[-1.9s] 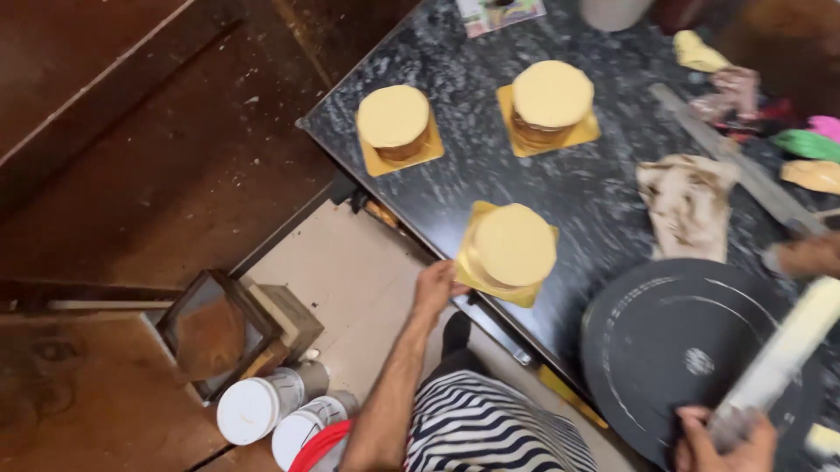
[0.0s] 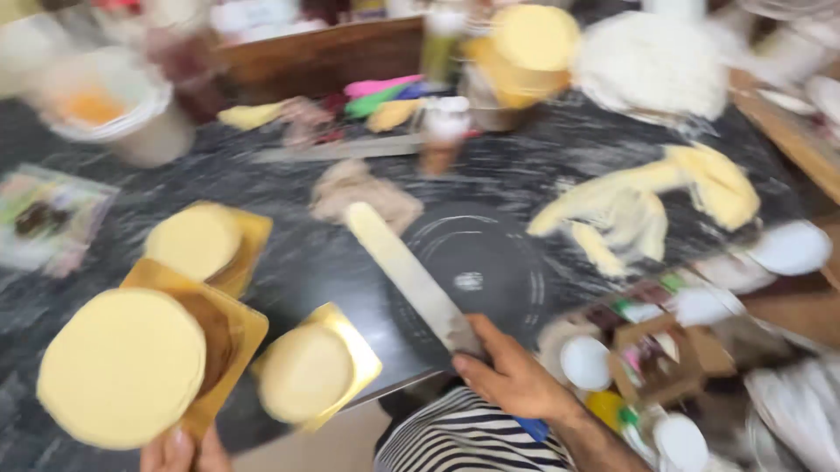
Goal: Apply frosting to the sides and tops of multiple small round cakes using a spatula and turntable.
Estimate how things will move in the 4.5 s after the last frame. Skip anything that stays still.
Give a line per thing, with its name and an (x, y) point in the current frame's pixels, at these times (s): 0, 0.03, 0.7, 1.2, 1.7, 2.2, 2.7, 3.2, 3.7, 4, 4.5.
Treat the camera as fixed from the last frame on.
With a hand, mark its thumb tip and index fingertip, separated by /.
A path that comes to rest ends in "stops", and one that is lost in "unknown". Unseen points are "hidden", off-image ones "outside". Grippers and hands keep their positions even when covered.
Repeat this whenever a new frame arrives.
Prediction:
small round yellow frosted cake on gold board: hidden hidden hidden (402, 297) (433, 285) (447, 283) (441, 277) (444, 280) (452, 279) (447, 288) (440, 289)
blue-handled icing spatula: (440, 315) (463, 308) (741, 262) (705, 290) (650, 300) (668, 295) (703, 258) (629, 278) (669, 283) (742, 259) (611, 311)
round black cake turntable: (469, 282) (469, 282) (469, 282) (469, 282) (469, 282) (469, 282) (469, 282) (469, 282) (469, 282) (469, 282) (456, 298)
right hand: (458, 360)/(451, 330) (479, 356)/(470, 324) (740, 286)/(758, 270) (735, 339)/(715, 301) (689, 332)/(662, 294) (695, 324)/(688, 309) (682, 300)/(675, 278) (643, 314)/(636, 294) (690, 315)/(685, 277) (747, 307)/(740, 281) (629, 342)/(632, 313)

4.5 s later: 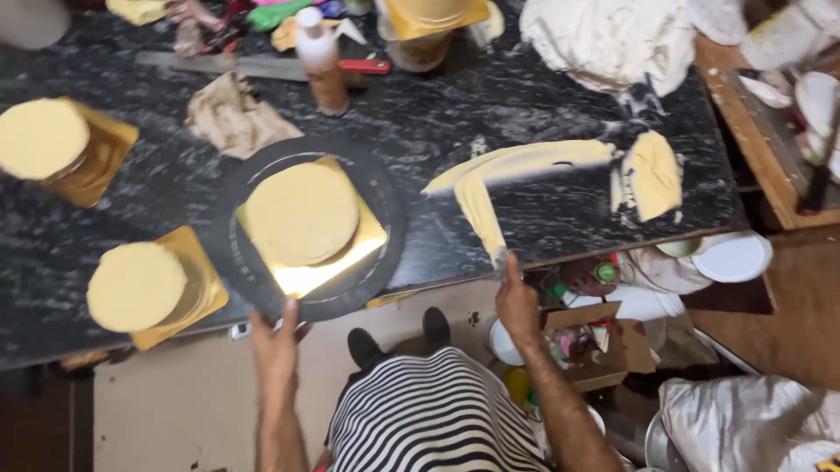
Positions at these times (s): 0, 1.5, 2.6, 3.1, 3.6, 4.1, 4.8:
blue-handled icing spatula: (496, 249) (581, 235) (285, 199) (281, 238) (280, 227) (546, 208) (584, 226)
round black cake turntable: (310, 229) (288, 225) (291, 222) (309, 223) (308, 213) (296, 229) (320, 214)
left hand: (289, 303)/(268, 297) (309, 299)/(287, 296) (296, 285)/(278, 275) (275, 260)/(287, 273) (254, 232)/(268, 243) (248, 250)/(236, 251) (317, 284)/(296, 274)
right hand: (507, 280)/(515, 252) (608, 281)/(599, 254) (310, 190)/(290, 178) (284, 226)/(277, 222) (284, 203)/(274, 221) (613, 241)/(572, 216) (591, 266)/(588, 251)

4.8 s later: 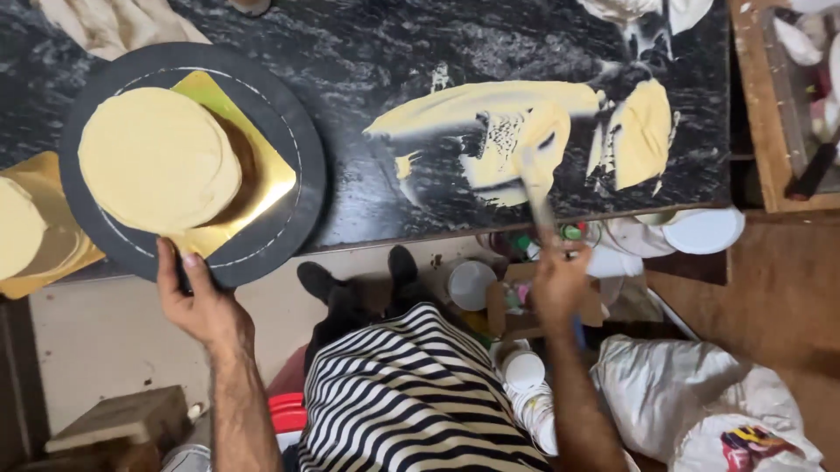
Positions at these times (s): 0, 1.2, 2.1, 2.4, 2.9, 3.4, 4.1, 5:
blue-handled icing spatula: (541, 210) (453, 96) (140, 164) (188, 239) (528, 222) (535, 243) (549, 231) (284, 263)
round black cake turntable: (194, 167) (171, 204) (154, 224) (167, 216) (225, 192) (248, 196) (236, 213) (247, 281)
left hand: (192, 260)/(164, 242) (161, 246)/(162, 243) (162, 243)/(150, 234) (141, 208)/(139, 197) (153, 197)/(149, 188) (176, 243)/(177, 229) (253, 293)/(224, 289) (262, 314)/(232, 298)
right hand: (538, 257)/(539, 239) (537, 155)/(495, 112) (135, 166)/(131, 158) (184, 242)/(175, 229) (568, 276)/(549, 253) (550, 265)/(551, 252) (559, 265)/(556, 242) (337, 295)/(287, 267)

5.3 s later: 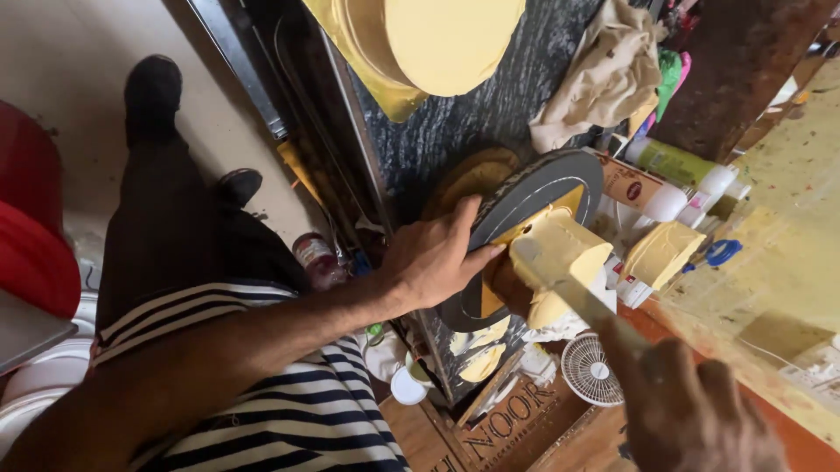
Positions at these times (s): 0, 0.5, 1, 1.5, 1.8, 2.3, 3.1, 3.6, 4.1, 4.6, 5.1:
blue-handled icing spatula: (587, 304) (591, 283) (622, 263) (620, 266) (579, 319) (564, 411) (495, 415) (452, 394) (481, 393) (470, 381) (673, 382)
round black cake turntable: (522, 241) (533, 216) (528, 229) (528, 238) (537, 225) (532, 234) (495, 228) (504, 240) (499, 238) (507, 213) (551, 235)
left hand: (492, 247)/(471, 200) (515, 207)/(495, 164) (483, 273)/(463, 220) (476, 285)/(456, 231) (517, 223)/(508, 160) (473, 264)/(465, 210) (436, 259)/(419, 218) (452, 266)/(439, 217) (440, 269)/(430, 225) (451, 226)/(413, 172) (502, 301)/(498, 279)
right hand: (659, 369)/(612, 311) (653, 347)/(609, 294) (691, 339)/(651, 279) (686, 334)/(659, 287) (643, 384)/(605, 330) (541, 435)/(558, 415) (483, 419)/(490, 413) (452, 406)/(458, 388) (465, 410)/(479, 399) (462, 411)/(467, 391) (701, 452)/(710, 416)

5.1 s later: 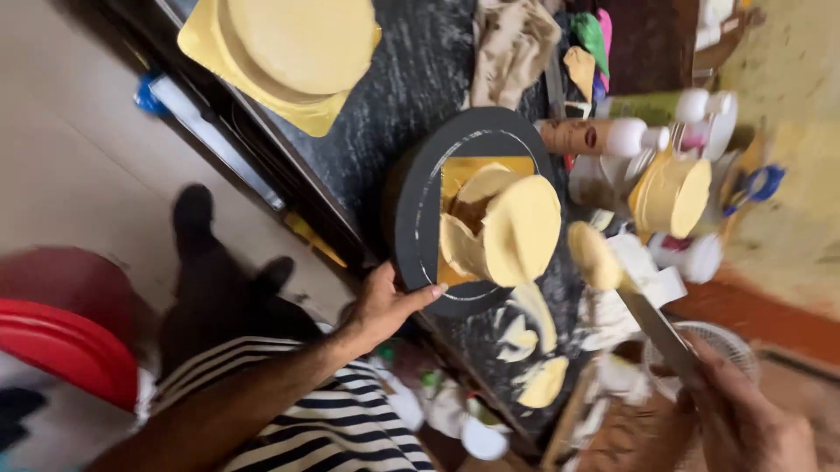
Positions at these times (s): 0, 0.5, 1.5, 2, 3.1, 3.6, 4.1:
blue-handled icing spatula: (647, 317) (559, 202) (528, 275) (639, 352) (486, 349) (487, 345) (499, 337)
round black cake turntable: (475, 212) (490, 203) (493, 213) (455, 226) (468, 219) stops
left hand: (438, 287)/(435, 269) (455, 272)/(437, 257) (471, 180)/(450, 137) (419, 306)/(398, 277) (421, 358)/(408, 335) (420, 378)/(432, 332) (429, 364)/(434, 317)
right hand: (699, 382)/(696, 340) (627, 246)/(582, 211) (596, 309)/(553, 277) (605, 410)/(625, 370) (481, 379)/(495, 346) (480, 386)/(497, 352) (476, 399)/(508, 359)

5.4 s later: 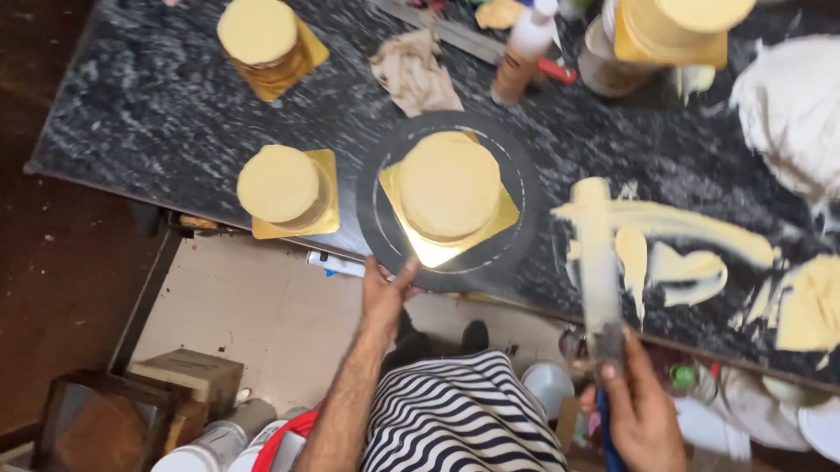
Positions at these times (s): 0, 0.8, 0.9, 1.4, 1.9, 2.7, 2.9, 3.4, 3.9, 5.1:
small round yellow frosted cake on gold board: (450, 190) (422, 239) (406, 261) (150, 191) (125, 111) (125, 111) (125, 111) (125, 111) (125, 111) hidden
small round layered cake with yellow top on gold board: (266, 42) (266, 42) (266, 42) (266, 42) (266, 42) (273, 47) (284, 33) (439, 168) (484, 200) (435, 187)
blue-handled icing spatula: (602, 308) (527, 203) (548, 188) (547, 176) (500, 159) (350, 35) (413, 87) (574, 201) (561, 217) (821, 349)
round black cake turntable: (449, 202) (479, 204) (479, 204) (479, 204) (479, 204) (479, 204) (479, 204) (479, 204) (479, 204) (458, 196)
left hand: (412, 264)/(397, 250) (390, 299)/(395, 284) (378, 327)/(383, 309) (163, 258)/(167, 246) (188, 176)/(194, 169) (288, 107)/(273, 85) (286, 91)/(269, 67) (387, 215)/(380, 180) (456, 247)/(402, 189) (433, 246)/(385, 201)
right hand: (596, 371)/(609, 325) (518, 260)/(539, 204) (522, 249)/(543, 197) (527, 258)/(532, 213) (473, 223)/(483, 178) (355, 80)/(349, 59) (403, 151)/(406, 113) (530, 259)/(543, 234) (524, 256)/(557, 237) (793, 386)/(824, 366)

